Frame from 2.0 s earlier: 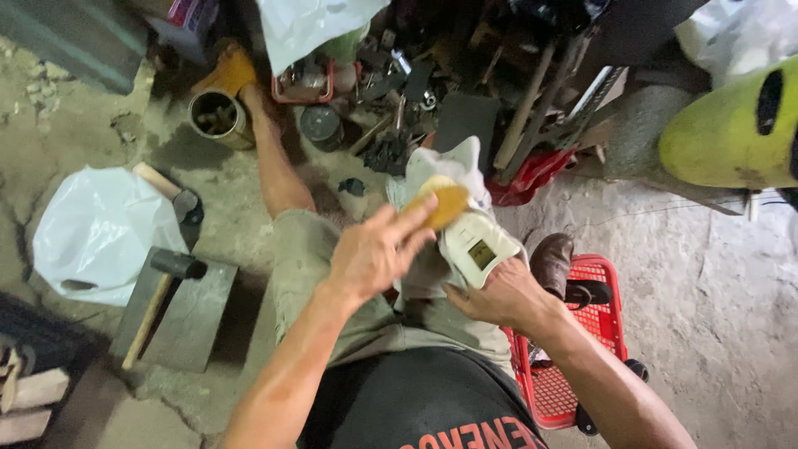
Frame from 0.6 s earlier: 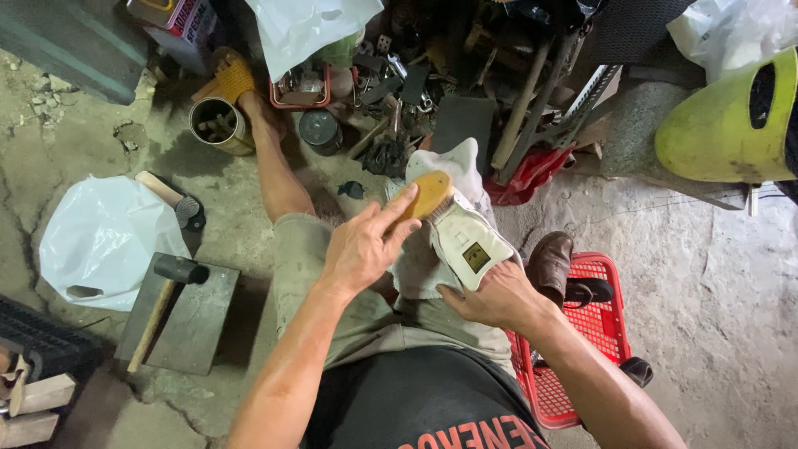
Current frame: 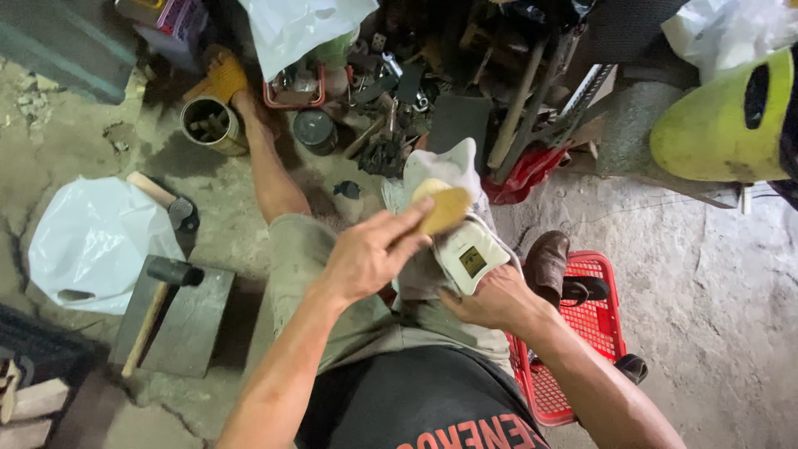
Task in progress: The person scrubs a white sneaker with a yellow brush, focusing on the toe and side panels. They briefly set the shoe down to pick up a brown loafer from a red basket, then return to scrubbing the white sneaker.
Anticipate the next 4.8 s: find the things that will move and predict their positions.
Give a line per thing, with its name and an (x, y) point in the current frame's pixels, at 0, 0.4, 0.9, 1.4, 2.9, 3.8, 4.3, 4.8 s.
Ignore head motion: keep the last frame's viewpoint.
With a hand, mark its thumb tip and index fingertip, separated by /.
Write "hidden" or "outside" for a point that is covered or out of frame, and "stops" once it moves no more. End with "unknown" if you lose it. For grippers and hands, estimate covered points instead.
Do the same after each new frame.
white sneaker with black stripes: (464, 242) (476, 241) (475, 249) (470, 241) (478, 280) (477, 280) (465, 261) (470, 242)
yellow shoe brush: (441, 212) (434, 229) (427, 218) (477, 282) (410, 245) (419, 262) (391, 219) (414, 201)
left hand: (418, 228)/(423, 193) (424, 256)/(417, 221) (418, 247)/(414, 212) (454, 301)/(456, 262) (399, 276)/(399, 239) (411, 288)/(425, 251) (380, 249)/(381, 206) (418, 250)/(414, 224)
right hand: (430, 295)/(445, 242) (447, 284)/(457, 264) (456, 301)/(470, 278) (538, 221)/(468, 220) (393, 326)/(413, 287) (444, 281)/(424, 272) (492, 265)/(459, 226) (561, 211)/(477, 184)

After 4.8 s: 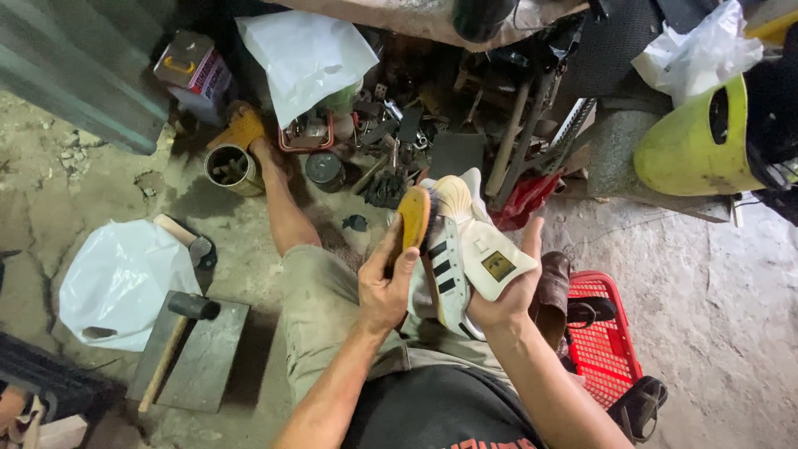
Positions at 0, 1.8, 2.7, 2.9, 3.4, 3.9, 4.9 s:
white sneaker with black stripes: (468, 254) (449, 240) (482, 271) (487, 265) (461, 261) (466, 286) (499, 246)
yellow shoe brush: (415, 220) (457, 269) (430, 278) (417, 269) (468, 288) (438, 246) (436, 231)
left hand: (421, 263)/(416, 240) (451, 301)/(446, 267) (414, 306)/(413, 272) (406, 298)/(406, 263) (447, 311)/(451, 275) (436, 283)/(432, 248) (435, 265)/(431, 232)
right hand: (546, 221)/(471, 203) (514, 224)/(455, 238) (438, 307)/(435, 295) (469, 298)/(466, 276) (533, 237)/(483, 229) (485, 259)/(482, 227) (451, 282)/(461, 257)

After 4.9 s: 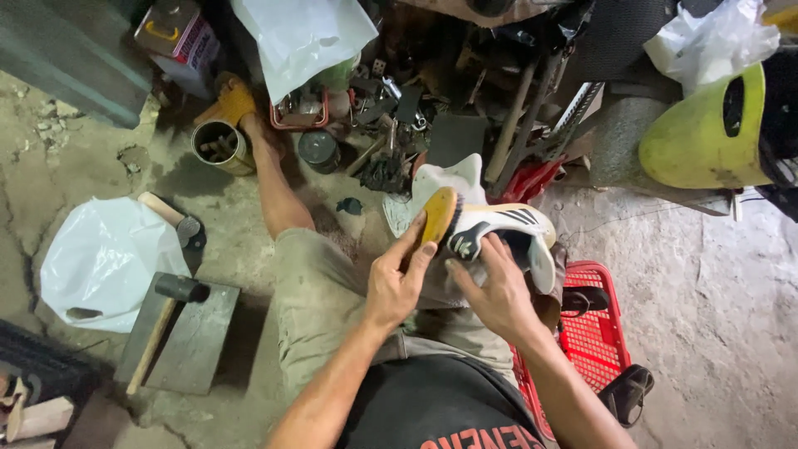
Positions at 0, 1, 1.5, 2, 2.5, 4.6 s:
white sneaker with black stripes: (501, 234) (487, 233) (484, 225) (511, 242) (533, 256) (258, 245)
yellow shoe brush: (438, 218) (385, 260) (341, 270) (326, 269) (335, 260) (272, 317)
brown leather loafer: (550, 293) (550, 293) hidden hidden hidden (610, 320)
left hand: (437, 254)/(432, 219) (379, 287)/(374, 258) (352, 293)/(338, 276) (336, 296)/(325, 280) (345, 282)/(338, 287) (238, 266)/(262, 269)
right hand: (450, 271)/(461, 244) (447, 305)/(471, 293) (448, 287)/(470, 269) unknown

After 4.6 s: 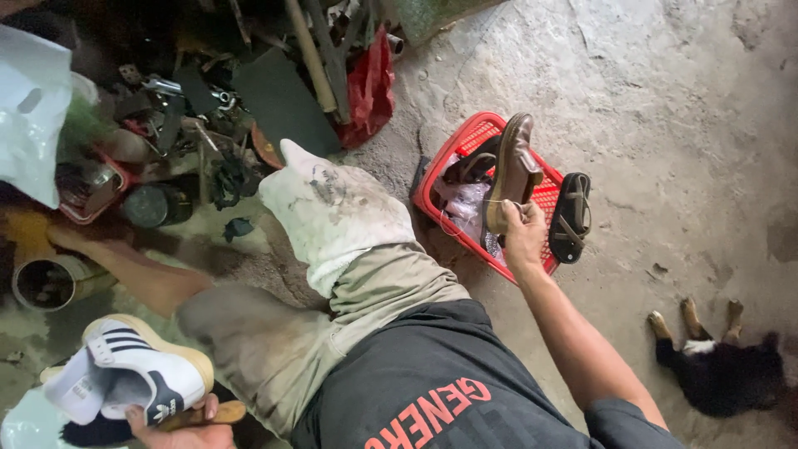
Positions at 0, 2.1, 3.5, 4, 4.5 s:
white sneaker with black stripes: (140, 372) outside stops
yellow shoe brush: (209, 415) outside (229, 327) (231, 323) (220, 327)
brown leather loafer: (514, 172) hidden (457, 177) stops
left hand: (129, 414)/(165, 387) outside (247, 333)/(228, 344) (253, 332)/(231, 341) (243, 332)/(220, 345)
right hand: (508, 201)/(513, 212) (365, 212)/(344, 192) (315, 281)/(313, 277) (329, 278)/(328, 269) (392, 234)/(392, 207)

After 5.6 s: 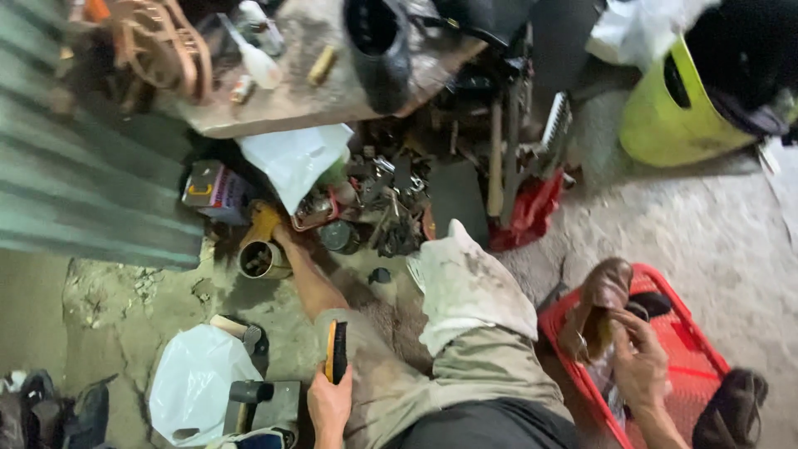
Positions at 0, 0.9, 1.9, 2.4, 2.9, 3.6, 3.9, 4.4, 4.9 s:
white sneaker with black stripes: (252, 442) (252, 442) (252, 442) (252, 442) (252, 442) outside (283, 382) (432, 316) (461, 296)
yellow shoe brush: (335, 352) (333, 356) (332, 358) (308, 383) (276, 435) (262, 437) (279, 399) (485, 374) (357, 333)
left hand: (349, 365)/(335, 369) (345, 366)/(335, 375) (343, 367)/(335, 376) (322, 386)/(319, 394) (294, 435)/(268, 446) (278, 442)/(272, 448) (305, 404)/(267, 377) (471, 411)/(473, 355) (380, 355)/(347, 328)
right hand: (616, 325)/(614, 314) (444, 348)/(445, 344) (451, 345)/(449, 342) (452, 348)/(451, 342) (444, 347)/(444, 340) (446, 346)/(450, 344) (438, 341)/(438, 333) (485, 310)/(471, 300) (496, 319)/(498, 286)

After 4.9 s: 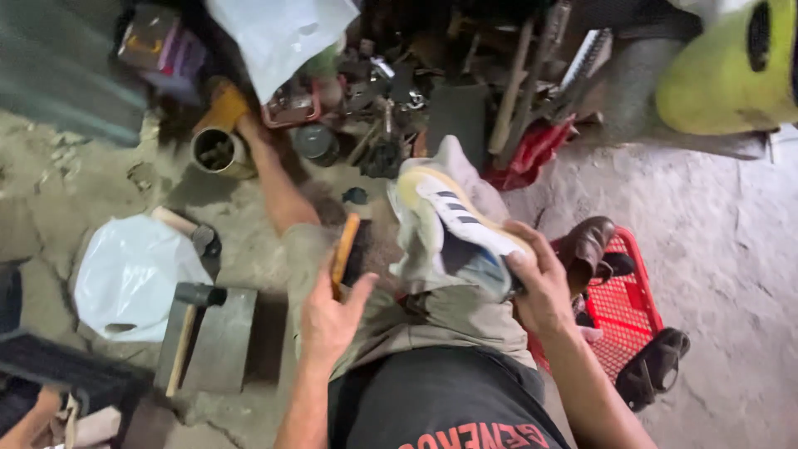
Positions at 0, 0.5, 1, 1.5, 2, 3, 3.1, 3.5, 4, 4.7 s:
white sneaker with black stripes: (464, 227) (457, 254) (448, 253) (455, 245) (468, 224) (467, 223) (472, 228) (483, 233) (502, 227) (481, 207)
yellow shoe brush: (348, 252) (399, 224) (373, 202) (385, 194) (400, 193) (474, 240) (442, 209) (425, 192) (427, 179) (450, 204)
left hand: (373, 278)/(336, 245) (395, 253)/(388, 225) (372, 230)/(362, 204) (376, 220)/(370, 187) (395, 212)/(388, 196) (462, 275)/(460, 231) (428, 228)/(426, 229) (416, 224)/(409, 192) (418, 209)/(419, 194) (443, 235)/(443, 207)
right hand: (504, 256)/(507, 221) (473, 298)/(483, 245) (473, 295)/(481, 244) (495, 285)/(503, 239) (537, 244)/(514, 238) (484, 286)/(516, 232) (492, 285)/(520, 229) (498, 273)/(524, 229) (537, 264)/(538, 217) (511, 240)/(499, 221)

